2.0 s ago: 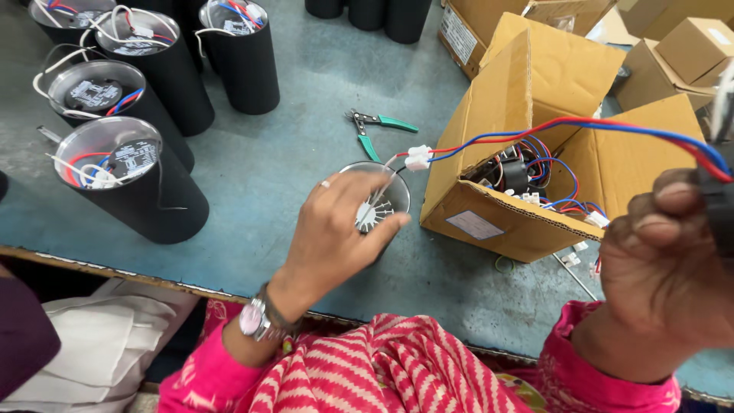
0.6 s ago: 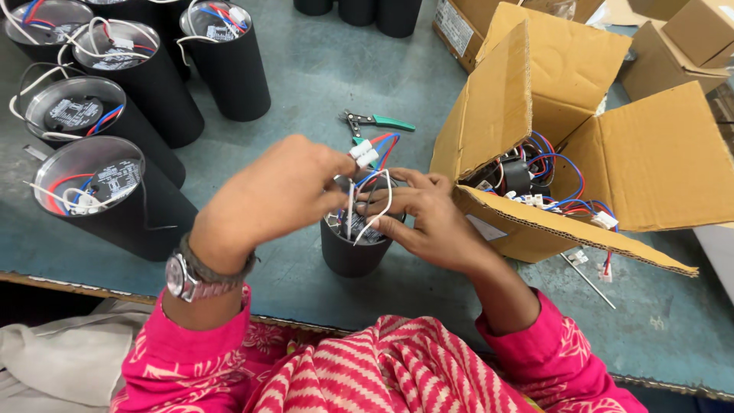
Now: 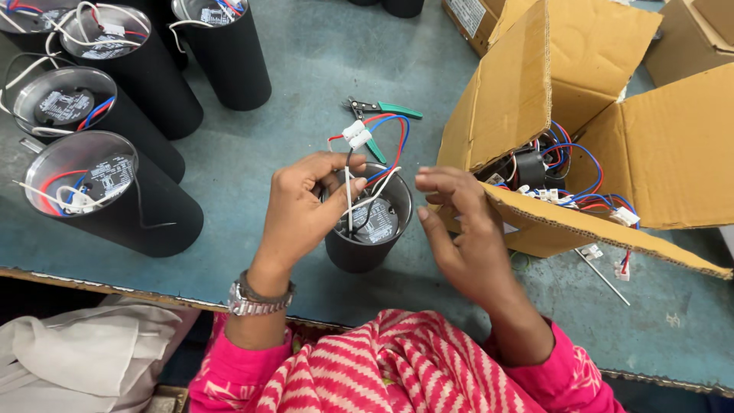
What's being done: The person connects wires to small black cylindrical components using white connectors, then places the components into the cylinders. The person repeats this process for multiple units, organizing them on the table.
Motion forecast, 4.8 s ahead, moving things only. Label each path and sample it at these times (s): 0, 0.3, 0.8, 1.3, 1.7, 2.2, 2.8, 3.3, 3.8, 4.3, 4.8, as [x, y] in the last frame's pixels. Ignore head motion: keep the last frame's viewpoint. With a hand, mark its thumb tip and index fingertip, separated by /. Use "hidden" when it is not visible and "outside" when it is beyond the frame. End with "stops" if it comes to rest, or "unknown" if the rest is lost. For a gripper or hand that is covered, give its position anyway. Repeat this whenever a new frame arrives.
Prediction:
left hand: [360, 183]/[358, 161] [340, 171]/[337, 161] [417, 146]/[392, 68] [369, 117]/[370, 112] [398, 135]/[394, 122] [389, 157]/[375, 135] [373, 170]/[371, 156] [350, 188]/[339, 164] [360, 211]/[354, 208] [352, 199]/[348, 201] [352, 207]/[339, 202]
right hand: [418, 214]/[414, 184] [399, 188]/[387, 155] [414, 194]/[410, 189] [433, 219]/[431, 206] [435, 218]/[436, 204] [431, 222]/[430, 206] [423, 207]/[421, 179] [378, 187]/[370, 166] [365, 179]/[366, 171] [373, 183]/[361, 175] [367, 206]/[363, 204]

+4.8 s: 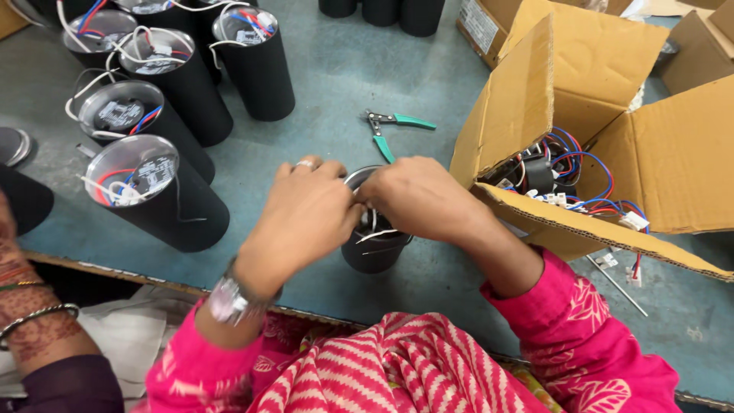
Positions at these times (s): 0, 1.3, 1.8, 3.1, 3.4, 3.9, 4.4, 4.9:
left hand: [356, 205]/[344, 201] [330, 229]/[335, 206] [304, 224]/[313, 208] [371, 207]/[367, 195] [372, 207]/[371, 195] [376, 216]/[373, 205] [373, 211]/[366, 205] [375, 206]/[366, 202]
right hand: [373, 205]/[369, 203] [364, 222]/[353, 206] [361, 208]/[361, 202] [403, 205]/[383, 187] [403, 206]/[396, 197] [404, 211]/[400, 198] [395, 208]/[408, 201] [396, 204]/[409, 194]

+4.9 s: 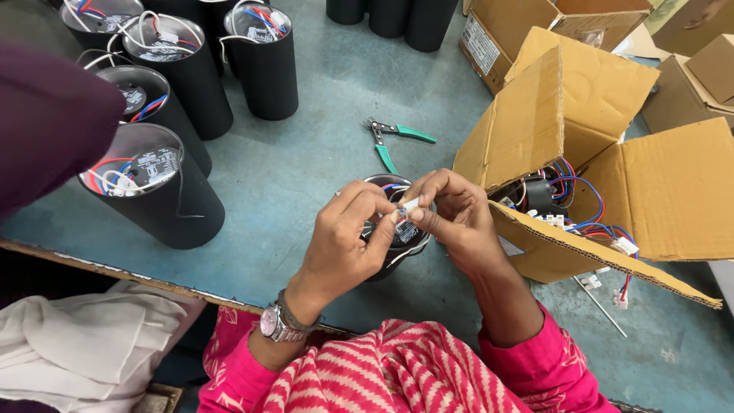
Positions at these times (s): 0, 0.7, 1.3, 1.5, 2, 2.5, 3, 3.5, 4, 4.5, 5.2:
left hand: [394, 216]/[386, 211] [365, 188]/[361, 183] [354, 190]/[355, 178] [363, 187]/[365, 174] [367, 193]/[377, 177] [364, 197]/[374, 182] [401, 249]/[391, 218] [396, 257]/[381, 209] [405, 237]/[388, 209] [392, 278]/[379, 236] [378, 278]/[371, 230]
right hand: [411, 215]/[424, 206] [399, 212]/[404, 164] [406, 223]/[387, 198] [400, 230]/[376, 213] [402, 234]/[365, 211] [381, 227]/[388, 185] [392, 211]/[389, 183] [383, 213]/[384, 179] [377, 215]/[390, 168] [364, 212]/[382, 178] [367, 213]/[379, 177]

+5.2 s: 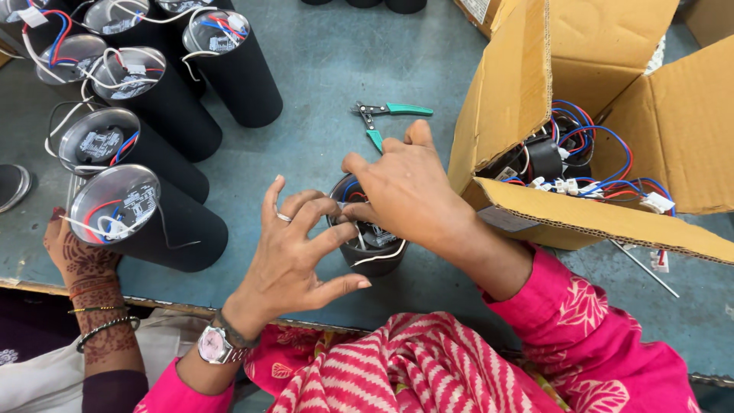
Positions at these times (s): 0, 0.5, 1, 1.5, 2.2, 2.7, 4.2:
black cylindrical housing: [370, 232] [370, 232] [370, 232] [370, 232] [370, 212] [298, 170] [298, 170]
round black component with wires: [375, 231] [375, 231] hidden hidden [379, 208] [296, 149] [296, 149]
left hand: [369, 284]/[354, 233] [372, 280]/[341, 239] [382, 281]/[364, 228] [336, 266]/[304, 214] [393, 252]/[320, 196] [268, 191]/[204, 159] [250, 134]/[233, 102]
right hand: [351, 214]/[356, 173] [356, 203]/[348, 171] [375, 223]/[348, 192] [363, 245]/[352, 199] [410, 250]/[399, 203] [400, 256]/[387, 232] [252, 123]/[251, 116]

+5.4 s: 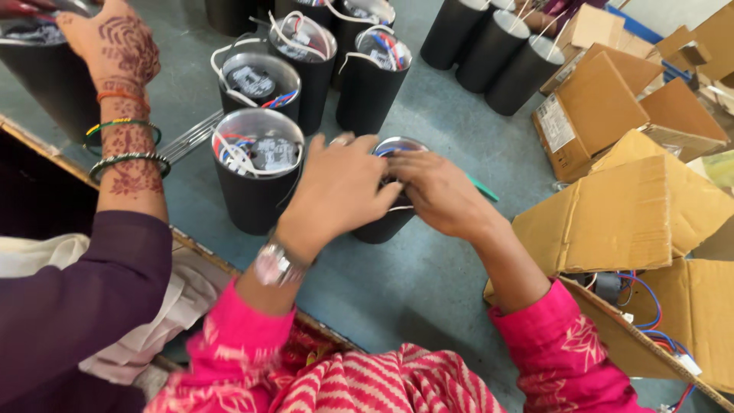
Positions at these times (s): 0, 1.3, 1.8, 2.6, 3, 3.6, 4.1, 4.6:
black cylindrical housing: [388, 201] [387, 193] [387, 191] [351, 122] stops
round black component with wires: hidden [404, 180] [393, 152] [370, 96] stops
left hand: [394, 184]/[377, 172] [398, 229]/[357, 167] [412, 228]/[356, 164] [379, 187]/[337, 140] [401, 228]/[389, 182] [368, 237]/[359, 192] [379, 241]/[373, 200] [401, 251]/[394, 209]
right hand: [407, 184]/[383, 167] [392, 179]/[390, 166] [389, 173]/[381, 171] [444, 285]/[438, 268] [430, 299]/[423, 291] [412, 308]/[408, 300] [421, 308]/[416, 299] [424, 303]/[419, 296]

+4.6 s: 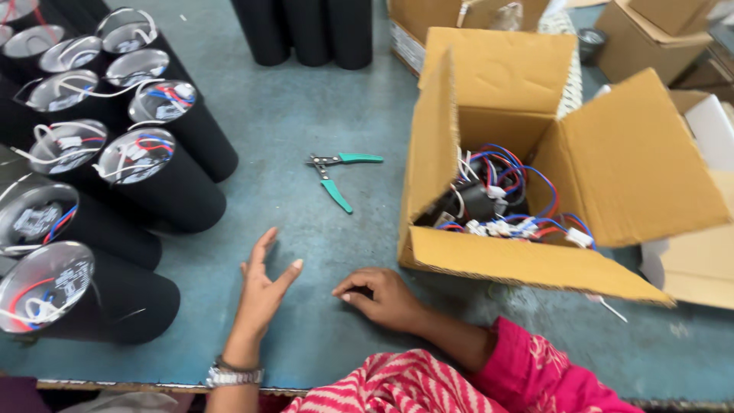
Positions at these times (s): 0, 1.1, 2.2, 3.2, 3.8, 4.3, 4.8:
green-handled wire cutters: [329, 169] [329, 169] [312, 323] [506, 319] stops
black cylindrical housing: [350, 29] [350, 27] [326, 260] stops
black cylindrical housing: [309, 29] [300, 22] [228, 254] stops
left hand: [301, 263]/[277, 228] [366, 23]/[338, 3] [307, 259]/[286, 239] [324, 234]/[322, 230] [325, 236]/[320, 234] [330, 231]/[325, 233] [331, 223]/[332, 220]
right hand: [346, 299]/[339, 294] [333, 289]/[330, 286] [331, 358]/[315, 359] [649, 334]/[650, 327] [563, 173]/[572, 170] unknown

